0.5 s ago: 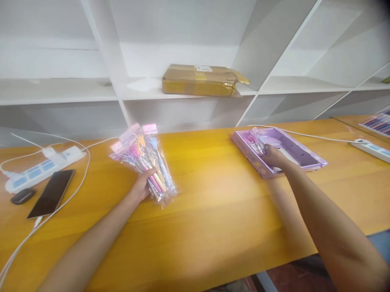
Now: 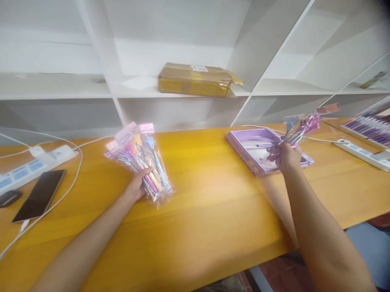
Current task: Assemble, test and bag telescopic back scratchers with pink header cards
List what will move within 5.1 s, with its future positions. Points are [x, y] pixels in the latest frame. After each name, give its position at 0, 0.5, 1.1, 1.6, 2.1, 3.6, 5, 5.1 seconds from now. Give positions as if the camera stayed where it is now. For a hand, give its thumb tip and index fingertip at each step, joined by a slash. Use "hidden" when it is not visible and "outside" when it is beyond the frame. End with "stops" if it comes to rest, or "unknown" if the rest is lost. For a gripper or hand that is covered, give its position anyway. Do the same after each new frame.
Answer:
large bunch of bagged back scratchers: [141, 162] [142, 163] [116, 167] [94, 169] stops
small bunch of bagged back scratchers: [299, 134] [180, 160] [137, 158] hidden hidden hidden hidden hidden
left hand: [152, 168]/[153, 168] [153, 168]/[152, 166] [121, 161]/[120, 164] [90, 159]/[73, 156] [123, 160]/[119, 154] [173, 189]/[172, 184] [170, 197]/[174, 183] [169, 196]/[173, 184]
right hand: [275, 145]/[271, 141] [171, 168]/[176, 146] [129, 168]/[138, 158] [107, 164]/[117, 152] [159, 186]/[154, 187] [173, 176]/[173, 168] [179, 172]/[175, 172] [179, 172]/[175, 171]

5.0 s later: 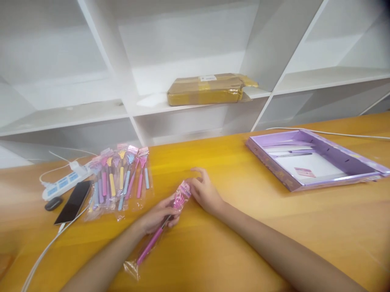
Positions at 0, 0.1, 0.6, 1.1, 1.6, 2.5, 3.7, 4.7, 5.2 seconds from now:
pink back scratcher: [165, 223] [164, 222] [166, 221] [163, 221] [169, 234] [190, 218] [163, 195] [183, 266] [188, 260]
pink handle grip: hidden hidden hidden hidden hidden [184, 231] [173, 213] [167, 239] [131, 169]
pink header card: [184, 190] [184, 188] [185, 187] [196, 174] hidden hidden hidden [174, 227] [174, 227]
clear plastic bag: [156, 233] [156, 232] [156, 232] [157, 226] [174, 231] [247, 151] [246, 161] stops
left hand: [181, 211]/[186, 196] [180, 211]/[186, 196] [180, 210]/[186, 195] [175, 203]/[174, 200] [182, 205]/[182, 198] [188, 239]/[190, 242] [178, 225]/[177, 221] [170, 214]/[161, 227] [133, 180]/[132, 183]
right hand: [192, 185]/[186, 184] [191, 184]/[187, 183] [192, 181]/[188, 182] [197, 171]/[193, 178] [181, 184]/[179, 193] [256, 138]/[248, 154] [218, 166]/[216, 150] [159, 283]/[188, 283] outside

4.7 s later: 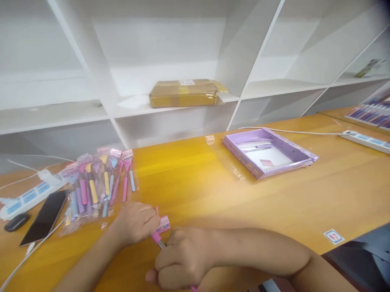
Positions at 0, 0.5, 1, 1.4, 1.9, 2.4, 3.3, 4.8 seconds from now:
pink back scratcher: [171, 255] [174, 251] [200, 159] [191, 159] [198, 164] stops
pink back scratcher: hidden hidden hidden hidden [128, 178] [140, 180] [145, 238] [151, 224]
pink handle grip: [155, 236] [114, 173] [155, 179] [159, 177] stops
pink header card: hidden hidden hidden hidden [124, 158] [162, 156] [169, 196] [161, 221]
clear plastic bag: hidden hidden hidden hidden [128, 181] [137, 183] [144, 241] [152, 225]
left hand: [157, 212]/[149, 226] [116, 184]/[116, 187] [155, 193]/[157, 183] [134, 185]/[135, 180] [130, 189]/[121, 178] [136, 188]/[141, 185] [168, 212]/[170, 201] [158, 209]/[158, 207]
right hand: [149, 278]/[176, 272] outside/[212, 289] [198, 158]/[199, 163] [194, 162]/[197, 162] [199, 158]/[200, 159] unknown

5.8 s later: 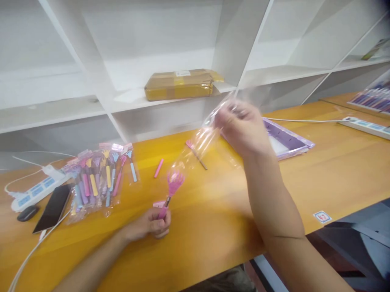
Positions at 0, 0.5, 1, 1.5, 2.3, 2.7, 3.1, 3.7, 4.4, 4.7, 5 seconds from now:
pink back scratcher: [169, 197] [172, 200] [147, 171] [169, 202] [168, 234] [155, 237] [155, 263] [187, 153] [186, 153] [191, 158] [191, 158]
pink handle grip: [163, 213] [164, 216] [144, 185] hidden hidden [131, 203] [112, 184] [132, 182] [147, 181] [155, 191] [155, 195]
clear plastic bag: [204, 138] [228, 148] [221, 150] stops
left hand: [164, 223]/[161, 229] [166, 215]/[161, 230] [151, 183]/[145, 196] [156, 199]/[152, 206] [155, 196]/[147, 211] [139, 187]/[135, 199] [122, 178]/[115, 192] [135, 185]/[132, 188] [149, 184]/[154, 186] [159, 199]/[158, 204] [159, 200]/[159, 205]
right hand: [225, 106]/[219, 116] [220, 129]/[221, 125] [162, 170]/[156, 160] [146, 202]/[157, 207] [152, 229]/[160, 233] [155, 246]/[164, 249] [160, 286]/[173, 279] [186, 153]/[184, 156] [182, 158]/[182, 156] [148, 194]/[157, 200] [151, 193]/[167, 194]

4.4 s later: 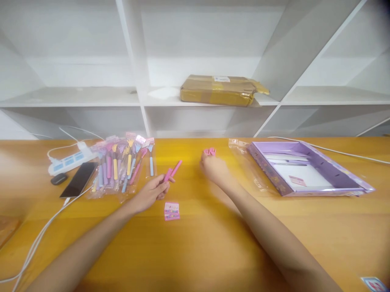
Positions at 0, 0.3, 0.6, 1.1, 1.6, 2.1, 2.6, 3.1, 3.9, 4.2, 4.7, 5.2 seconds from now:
blue back scratcher: [151, 161] [151, 161] [151, 161] [151, 161] [151, 162] [154, 178] [176, 237] [166, 245] stops
pink handle grip: [166, 178] [173, 190] [171, 193] [161, 171] [172, 170] stops
pink header card: hidden hidden hidden hidden [152, 144] [169, 163] [190, 190] [187, 203] [189, 206] [190, 207] [191, 210] [195, 211]
clear plastic bag: hidden hidden hidden hidden [151, 165] [153, 181] [173, 250] [162, 253] stops
left hand: [169, 182]/[172, 184] [175, 198]/[172, 203] [174, 199]/[172, 204] [164, 176]/[163, 175] [157, 178]/[154, 173] [149, 188]/[151, 181] [186, 213]/[185, 207] [185, 229]/[187, 215] [187, 231]/[188, 216] [185, 231]/[187, 218] [184, 236]/[188, 226] [187, 238]/[191, 224]
right hand: [203, 163]/[203, 161] [168, 191]/[174, 200] [169, 191]/[184, 196] [175, 180]/[183, 185] [176, 186]/[189, 186] [180, 171]/[186, 178] [192, 201]/[196, 194] [191, 207]/[195, 202] [194, 204]/[195, 192] [190, 208]/[194, 193] [200, 203]/[196, 205] [200, 208]/[201, 209]

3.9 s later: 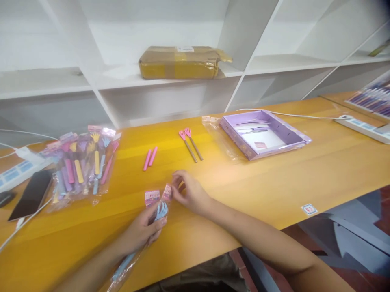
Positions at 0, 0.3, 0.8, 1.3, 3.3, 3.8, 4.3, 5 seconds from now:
blue back scratcher: [143, 239] [143, 239] [142, 242] [136, 245] [163, 227] [156, 229] [156, 215] [168, 249]
pink header card: [167, 193] [168, 193] [169, 196] [172, 197] [156, 201] stops
clear plastic bag: [137, 247] [137, 248] [138, 248] [137, 249] hidden [221, 138] stops
left hand: [167, 218]/[169, 203] [165, 218]/[168, 204] [164, 223]/[169, 212] [167, 224]/[172, 209] [163, 245]/[171, 243] [162, 228]/[165, 247] [164, 225]/[162, 225] [152, 209]/[147, 223]
right hand: [171, 189]/[171, 178] [168, 195]/[169, 179] [176, 188]/[172, 190] [174, 193]/[177, 193] unknown

